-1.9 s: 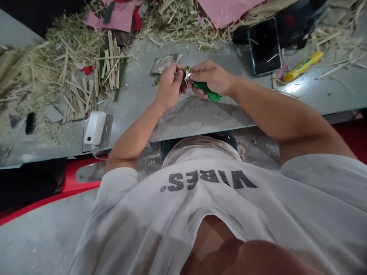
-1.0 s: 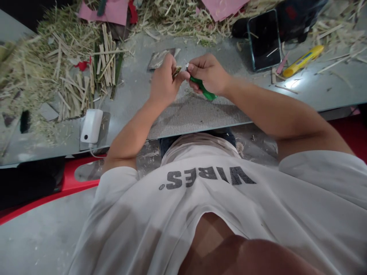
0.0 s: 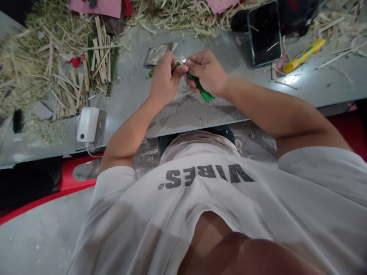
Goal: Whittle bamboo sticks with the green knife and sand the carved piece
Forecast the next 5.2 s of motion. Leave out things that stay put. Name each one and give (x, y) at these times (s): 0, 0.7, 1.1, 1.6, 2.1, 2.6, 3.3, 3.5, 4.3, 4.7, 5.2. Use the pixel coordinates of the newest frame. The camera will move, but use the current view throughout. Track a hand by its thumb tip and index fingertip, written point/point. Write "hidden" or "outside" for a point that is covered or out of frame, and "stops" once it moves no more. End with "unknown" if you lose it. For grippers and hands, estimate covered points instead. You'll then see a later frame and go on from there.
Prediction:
short bamboo stick being carved: (174, 70) (173, 73) (170, 64) (176, 74) (174, 73) (173, 72) (171, 72) (170, 76) (167, 87) (176, 74) (179, 74)
left hand: (185, 65)/(174, 73) (185, 75)/(174, 73) (187, 71)/(169, 68) (190, 71)/(174, 73) (186, 69)/(173, 74) (194, 71)/(173, 73) (193, 64)/(170, 73) unknown
right hand: (176, 54)/(188, 76) (176, 64)/(186, 81) (181, 47)/(189, 70) (173, 71)/(188, 83) (172, 55)/(187, 79) (170, 61)/(189, 81) (175, 59)/(186, 77) (177, 55)/(187, 74) (176, 65)/(188, 80) (172, 69)/(189, 84) (173, 68)/(189, 83)

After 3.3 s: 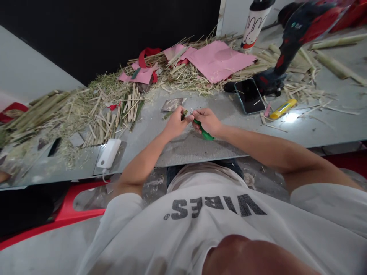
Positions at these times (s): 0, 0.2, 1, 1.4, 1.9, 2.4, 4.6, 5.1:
green utility knife: (200, 126) (201, 126) (204, 125) (203, 127) (204, 127) (204, 129) hidden (244, 99)
short bamboo stick being carved: (182, 117) (182, 119) (179, 125) (186, 118) (188, 118) (188, 117) (174, 118) (177, 120)
right hand: (186, 109)/(194, 120) (188, 107)/(194, 118) (187, 113)/(195, 122) (183, 116)/(196, 125) (184, 115)/(196, 125) (187, 121)/(196, 128) unknown

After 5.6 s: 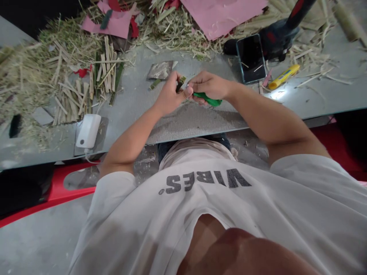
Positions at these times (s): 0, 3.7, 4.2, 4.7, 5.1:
green utility knife: (203, 96) (190, 96) (194, 93) stops
short bamboo stick being carved: (179, 84) (170, 89) (177, 82) (176, 81) (179, 84)
left hand: (193, 84)/(183, 88) (181, 75)/(177, 83) (183, 79)/(178, 85) (186, 77)/(176, 85) (190, 84)/(177, 86)
right hand: (179, 87)/(191, 98) (172, 76)/(183, 93) (173, 83)/(185, 93) (173, 83)/(183, 92) (175, 91)/(184, 94)

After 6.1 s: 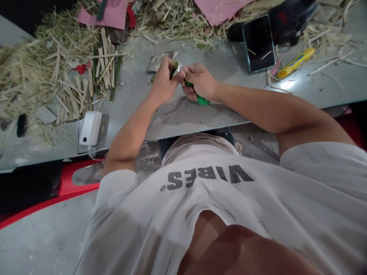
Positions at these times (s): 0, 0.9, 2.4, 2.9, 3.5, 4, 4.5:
right hand: (174, 65)/(183, 82) (172, 69)/(183, 85) (177, 84)/(185, 86) (172, 64)/(183, 84) (176, 81)/(186, 86) (173, 73)/(184, 85) (178, 82)/(185, 85)

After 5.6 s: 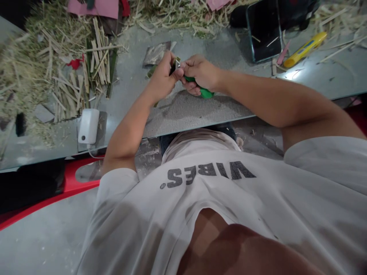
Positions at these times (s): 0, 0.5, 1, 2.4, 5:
green utility knife: (194, 82) (194, 83) (196, 67) (195, 81) (190, 80)
short bamboo stick being carved: hidden (175, 66) (168, 80) (173, 69) hidden
right hand: (171, 65)/(182, 78) (167, 65)/(183, 81) (178, 53)/(184, 59) (175, 78)/(184, 82) (166, 60)/(184, 75)

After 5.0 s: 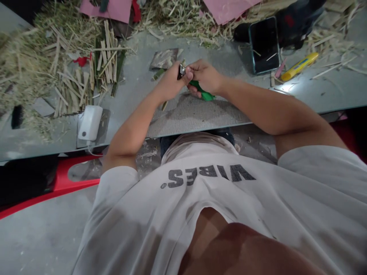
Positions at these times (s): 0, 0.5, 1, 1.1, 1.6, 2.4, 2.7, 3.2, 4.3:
green utility knife: (196, 85) (199, 83) (195, 88) (196, 89) (199, 75) (198, 85) (198, 86) (195, 87) (191, 71)
short bamboo stick being carved: hidden (182, 68) (184, 69) (184, 69) (166, 61) (183, 67) (184, 69) (184, 66) (182, 62)
right hand: (175, 65)/(190, 80) (175, 67)/(191, 81) (177, 65)/(190, 82) (178, 67)/(191, 83) (191, 48)/(192, 70) (179, 65)/(188, 85) (178, 68)/(189, 85) (186, 68)/(193, 81) (183, 61)/(194, 78)

